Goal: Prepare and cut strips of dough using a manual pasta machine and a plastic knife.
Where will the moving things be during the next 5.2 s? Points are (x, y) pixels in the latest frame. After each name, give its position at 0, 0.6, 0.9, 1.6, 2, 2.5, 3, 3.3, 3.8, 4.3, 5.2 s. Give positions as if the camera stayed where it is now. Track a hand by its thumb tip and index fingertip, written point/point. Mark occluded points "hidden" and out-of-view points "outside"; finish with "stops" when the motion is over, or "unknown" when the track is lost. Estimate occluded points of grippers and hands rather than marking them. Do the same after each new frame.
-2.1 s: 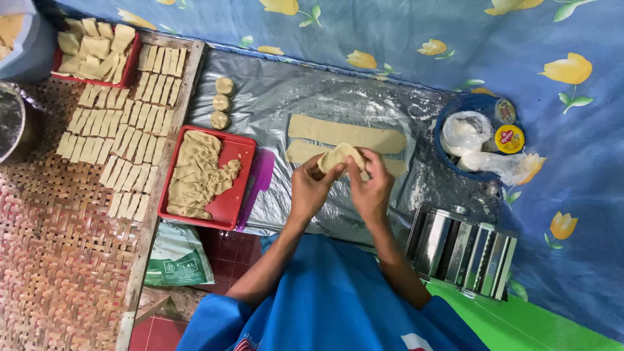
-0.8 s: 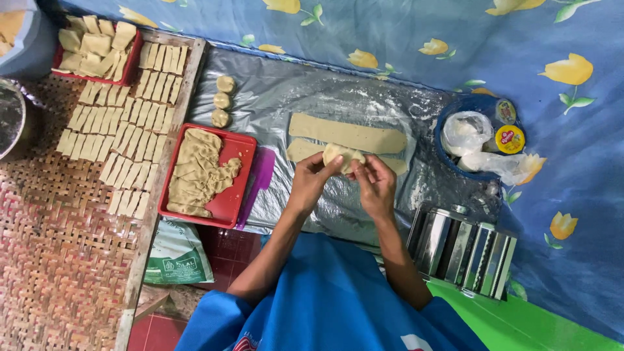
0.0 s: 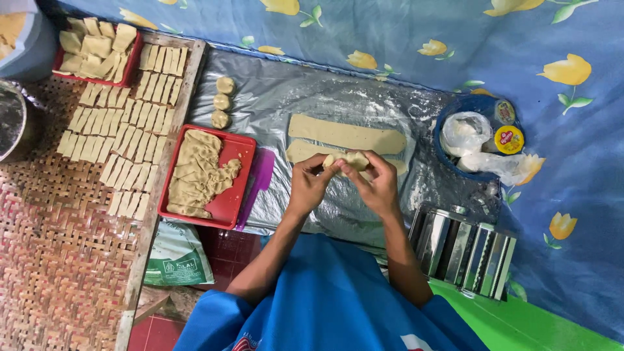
pale dough piece: (346, 161) (345, 166) (343, 165) (343, 155) (342, 157) (337, 165) (337, 173) (339, 171) (349, 168) (349, 171) (354, 188)
left hand: (346, 162)/(344, 164) (338, 157)/(339, 153) (351, 167)/(347, 162) (345, 165)/(337, 153) (343, 166)/(334, 157) (341, 165)/(336, 154) (349, 163)/(348, 158) (346, 157)/(346, 158) (344, 169)/(342, 171) (354, 182)/(348, 164) (343, 169)/(346, 184)
right hand: (342, 168)/(347, 160) (349, 165)/(350, 155) (348, 164)/(349, 156) (347, 162)/(349, 158) (344, 169)/(348, 162) (341, 177)/(343, 169) (343, 172)/(345, 184) (347, 168)/(350, 179) (367, 155)/(363, 159) (350, 161)/(357, 168) (369, 174)/(357, 178)

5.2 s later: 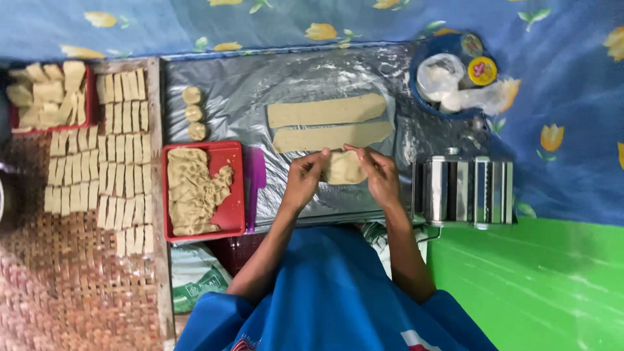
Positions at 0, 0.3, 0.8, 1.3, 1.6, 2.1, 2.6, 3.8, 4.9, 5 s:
pale dough piece: (343, 167) (358, 190) (383, 224) (445, 240) (464, 241) (470, 217) (483, 221) (478, 227) (448, 215) (450, 215)
metal crank with orange grip: (436, 235) (436, 235) (436, 235) (436, 235) (436, 235) (436, 235) (436, 235) (392, 271) (396, 258) (391, 259)
left hand: (328, 151)/(335, 165) (346, 175)/(352, 177) (379, 225)/(385, 220) (453, 246)/(447, 241) (467, 251)/(464, 240) (459, 199)/(469, 191) (493, 230)/(504, 220) (487, 225)/(500, 228) (426, 203)/(429, 205) (426, 208)/(423, 205)
right hand: (354, 150)/(344, 156) (373, 180)/(366, 186) (382, 225)/(387, 228) (446, 247)/(453, 250) (465, 247)/(470, 250) (474, 219)/(482, 221) (479, 221)/(487, 215) (378, 272)/(377, 292) (381, 260)/(379, 273) (376, 264)/(376, 277)

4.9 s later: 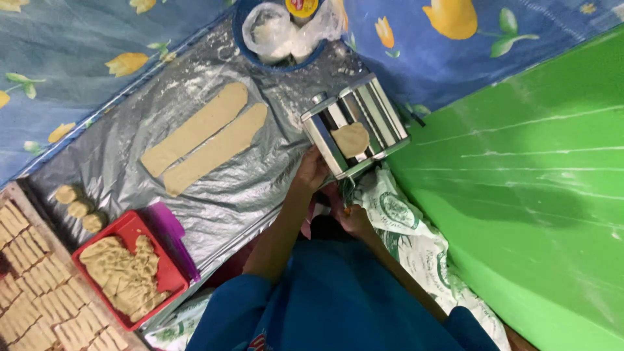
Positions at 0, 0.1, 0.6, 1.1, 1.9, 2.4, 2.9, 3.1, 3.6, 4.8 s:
pale dough piece: (350, 139) (351, 138) (338, 146) (305, 159) (294, 161) (294, 162) (293, 162) (293, 162) (289, 162) (256, 147)
metal crank with orange grip: (347, 201) (339, 206) (371, 217) (347, 194) (380, 183) (330, 202) (381, 179) (351, 183) (333, 172) (333, 172)
left hand: (325, 143)/(330, 142) (328, 147)/(324, 147) (310, 149)/(306, 149) (290, 155)/(294, 160) (275, 163)/(278, 161) (276, 165)/(279, 163) (273, 165)/(276, 162) (271, 166)/(275, 162) (264, 176)/(270, 171) (223, 175)/(221, 175)
right hand: (338, 210)/(346, 221) (331, 218)/(341, 228) (362, 230)/(374, 235) (340, 199)/(347, 215) (383, 191)/(391, 204) (316, 218)/(326, 228) (388, 188)/(397, 205) (347, 192)/(356, 207) (317, 175)/(299, 184) (284, 110)/(281, 112)

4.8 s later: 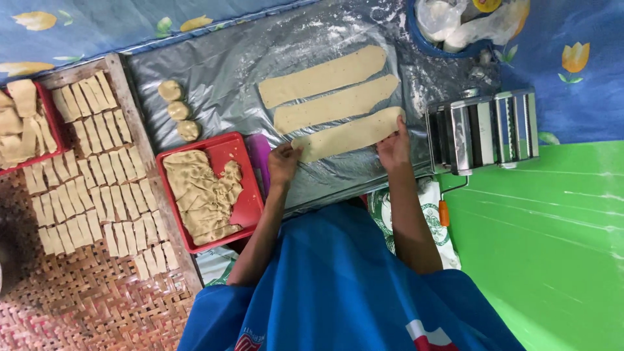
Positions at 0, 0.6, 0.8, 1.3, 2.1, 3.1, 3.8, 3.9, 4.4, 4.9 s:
pale dough piece: (348, 136) (346, 137) (347, 137) (350, 138) (351, 133) (355, 123) stops
purple plastic knife: (260, 159) (260, 159) (260, 159) (260, 159) (260, 159) (260, 159) (260, 159) (260, 159) (260, 159) (266, 129)
left hand: (302, 146)/(297, 144) (297, 148)/(293, 143) (298, 149)/(294, 144) (299, 154)/(292, 147) (326, 165)/(313, 139) (294, 157)/(286, 137) (314, 165)/(315, 153) (305, 165)/(305, 153) (283, 143)/(276, 126) (264, 139)/(240, 116)
right hand: (399, 117)/(390, 116) (397, 116)/(394, 115) (401, 110)/(401, 111) (410, 112)/(414, 105) (381, 122)/(396, 102) (350, 160)/(350, 147) (320, 183)/(316, 176) (315, 189)/(312, 179) (318, 198)/(313, 195) (301, 182)/(296, 172)

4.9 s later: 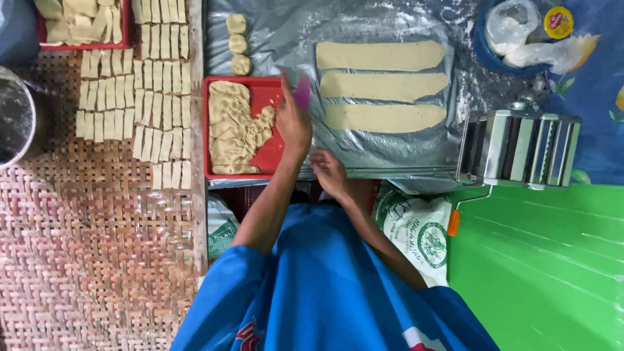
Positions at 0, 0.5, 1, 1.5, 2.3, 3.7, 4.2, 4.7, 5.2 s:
purple plastic knife: (303, 97) (300, 100) (292, 110) (323, 118) (324, 122) (319, 120) (324, 120) (324, 119) (328, 124)
left hand: (295, 109)/(280, 78) (308, 126)/(305, 105) (292, 123)/(295, 110) (325, 124)/(324, 113) (325, 125)/(326, 116) (250, 152)/(245, 142) (291, 140)/(293, 127) (323, 134)/(329, 111) (328, 129)/(331, 108)
right hand: (314, 163)/(312, 153) (305, 146)/(306, 137) (314, 146)/(319, 140) (338, 151)/(338, 150) (331, 153)/(336, 153) (337, 152)/(338, 158) (335, 150)/(339, 151) (332, 152)/(336, 153) (331, 158)/(333, 161)

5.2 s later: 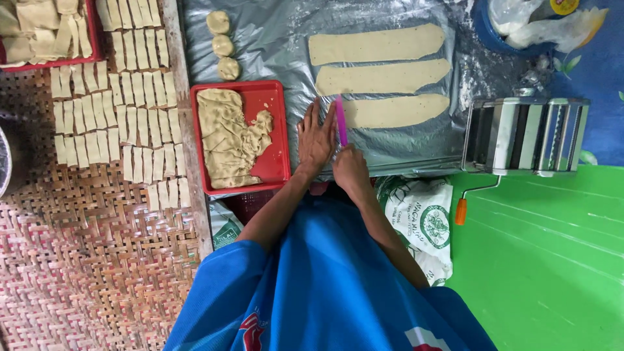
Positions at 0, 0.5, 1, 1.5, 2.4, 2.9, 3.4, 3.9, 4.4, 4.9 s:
purple plastic knife: (341, 123) (347, 151) (355, 126) (350, 123) (353, 147) (350, 126) (359, 121) (353, 124) (354, 131) (357, 151)
left hand: (333, 125)/(334, 104) (333, 126)/(336, 104) (345, 132)/(345, 110) (346, 133)/(343, 110) (348, 134)/(344, 110) (347, 133)/(344, 109) (348, 136)/(347, 111) stops
right hand: (338, 154)/(339, 156) (349, 181)/(353, 179) (352, 155)/(355, 155) (352, 151)/(357, 148) (353, 176)/(359, 174) (346, 154)/(352, 156) (357, 148)/(362, 147) (352, 149)/(358, 148) (350, 162)/(357, 157) (358, 178)/(364, 175)

